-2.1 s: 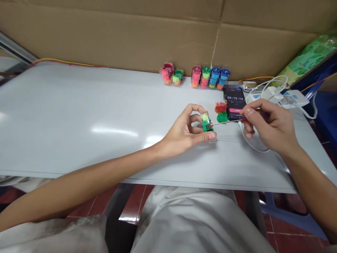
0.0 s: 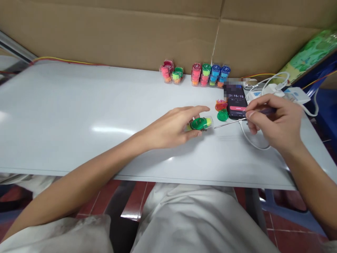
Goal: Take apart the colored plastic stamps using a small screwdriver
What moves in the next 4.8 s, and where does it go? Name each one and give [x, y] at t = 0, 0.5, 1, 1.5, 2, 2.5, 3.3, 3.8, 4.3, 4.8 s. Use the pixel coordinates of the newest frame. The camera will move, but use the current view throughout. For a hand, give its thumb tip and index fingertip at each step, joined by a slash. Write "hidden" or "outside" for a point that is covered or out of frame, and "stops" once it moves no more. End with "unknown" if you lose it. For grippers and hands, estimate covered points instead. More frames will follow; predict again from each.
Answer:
green plastic stamp: [200, 124] [198, 112] [180, 107] [179, 91] [176, 70] [177, 71] [182, 74] [180, 72] [178, 69] [175, 67]
small screwdriver: [245, 119] [241, 118] [240, 119] [236, 122] [236, 123] [236, 124] [236, 125] [236, 125] [236, 125] [240, 133]
pink plastic stamp: [197, 69] [197, 69] [197, 69] [197, 69] [197, 69] [197, 69] [197, 69] [198, 68] [196, 61] [212, 138]
left hand: [200, 133]/[211, 113] [197, 114]/[199, 111] [181, 118]/[185, 104] [179, 103]/[178, 95] [177, 79]/[175, 73] [184, 79]/[184, 68] [187, 83]/[188, 77] [203, 76]/[203, 64] [196, 65]/[201, 58] [202, 138]/[205, 132]
right hand: [246, 112]/[248, 114] [241, 113]/[243, 114] [241, 115]/[242, 116] [237, 118]/[237, 119] [236, 120]/[236, 121] [236, 121]/[236, 122] [237, 121]/[236, 124] [237, 122]/[236, 123] [237, 122]/[237, 118] [223, 133]/[219, 131]

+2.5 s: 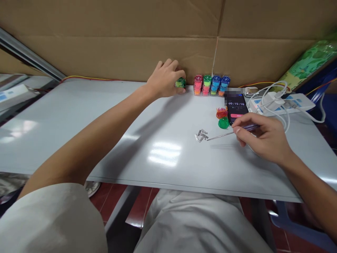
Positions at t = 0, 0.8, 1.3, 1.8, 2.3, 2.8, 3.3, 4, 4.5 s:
small screwdriver: [235, 132] [235, 133] [235, 133] [235, 133] [239, 141] [249, 131] [244, 133] [239, 134] [246, 125]
pink plastic stamp: [198, 80] [198, 80] [199, 80] [196, 76] [211, 146] [213, 159] [214, 156] stops
translucent pink stamp lid: hidden hidden hidden hidden hidden [234, 128] [224, 137] [220, 134] [225, 121]
left hand: [187, 90]/[186, 80] [189, 93]/[191, 87] [204, 87]/[204, 76] [196, 78]/[201, 71] [202, 146]/[205, 139] [203, 159]/[208, 155] [201, 162]/[205, 159] stops
right hand: [235, 129]/[235, 130] [236, 130]/[235, 132] [236, 130]/[235, 131] [236, 131]/[235, 126] [223, 140]/[220, 138] [231, 131]/[232, 137] [224, 132]/[234, 145] [226, 138]/[223, 137] [233, 126]/[227, 125]

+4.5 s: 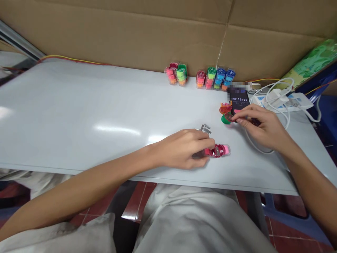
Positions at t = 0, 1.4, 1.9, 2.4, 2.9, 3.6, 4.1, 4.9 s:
small screwdriver: [252, 121] [239, 133] [228, 142] [229, 144] [234, 141] [236, 140] [235, 138] hidden
left hand: [206, 157]/[208, 154] [209, 158]/[220, 151] [209, 160]/[222, 153] [208, 160]/[222, 154] [206, 158]/[220, 152] [225, 150]/[224, 158] [223, 148]/[226, 152] [227, 152]/[227, 153]
right hand: [238, 121]/[231, 120] [238, 127]/[246, 125] [226, 134]/[229, 134] [234, 143]/[237, 146] [234, 148]/[235, 149] [234, 146]/[231, 143] [243, 142]/[236, 145] unknown

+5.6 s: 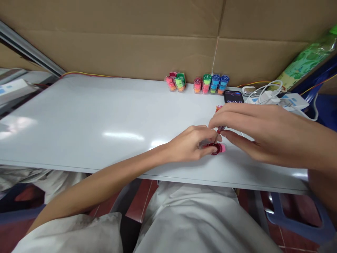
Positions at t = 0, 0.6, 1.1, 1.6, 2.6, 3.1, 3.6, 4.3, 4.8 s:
small screwdriver: [220, 130] [235, 112] [235, 113] [238, 111] hidden hidden [242, 110] [237, 109] [233, 108]
pink plastic stamp: [215, 149] [215, 149] [208, 130] [195, 109] [189, 87] stops
pink plastic stamp: [197, 83] [197, 83] [197, 83] [197, 83] [197, 83] [197, 83] [198, 83] [210, 110] [212, 135]
left hand: [217, 149]/[218, 149] [210, 151]/[218, 143] [205, 122]/[202, 131] [197, 112]/[193, 110] [187, 91]/[189, 90] [188, 90]/[189, 86] [197, 89]/[197, 84] [207, 113]/[206, 105] [211, 135]/[211, 128]
right hand: [236, 133]/[216, 137] [244, 114]/[237, 121] [249, 113]/[238, 117] [249, 113]/[237, 113] unknown

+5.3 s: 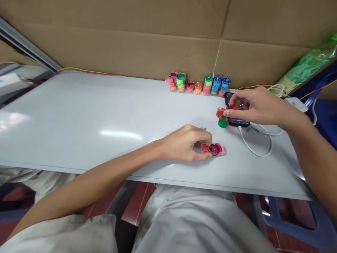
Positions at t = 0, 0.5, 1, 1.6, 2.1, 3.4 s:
small screwdriver: [243, 105] [238, 111] [239, 112] [238, 112] hidden [224, 130]
translucent pink stamp lid: [232, 110] [228, 116] [229, 120] [225, 121] hidden hidden
left hand: [209, 155]/[207, 151] [210, 155]/[207, 153] [209, 154]/[206, 151] [208, 153]/[205, 151] [209, 153]/[217, 149] [209, 154]/[216, 151]
right hand: [225, 115]/[232, 111] [224, 120]/[227, 119] stops

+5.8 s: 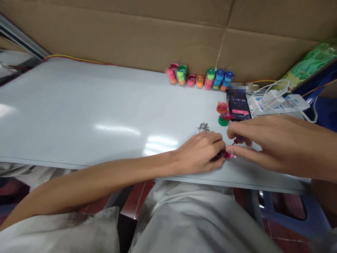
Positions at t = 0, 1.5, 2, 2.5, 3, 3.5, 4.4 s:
small screwdriver: [237, 141] [233, 111] [234, 109] [236, 106] [242, 104] [264, 94] [271, 93]
pink plastic stamp: [223, 154] [204, 121] [204, 119] [202, 112] [191, 106] [191, 77] [192, 75]
left hand: [224, 158]/[221, 152] [204, 114]/[204, 122] [202, 112]/[200, 115] [199, 105]/[199, 109] [188, 114]/[189, 109] [185, 90]/[189, 86] [188, 84]/[189, 77]
right hand: [237, 146]/[245, 148] [233, 114]/[229, 114] [232, 113]/[227, 111] [236, 108]/[233, 102] [243, 106]/[240, 100] [266, 96]/[264, 90] [274, 95]/[270, 90]

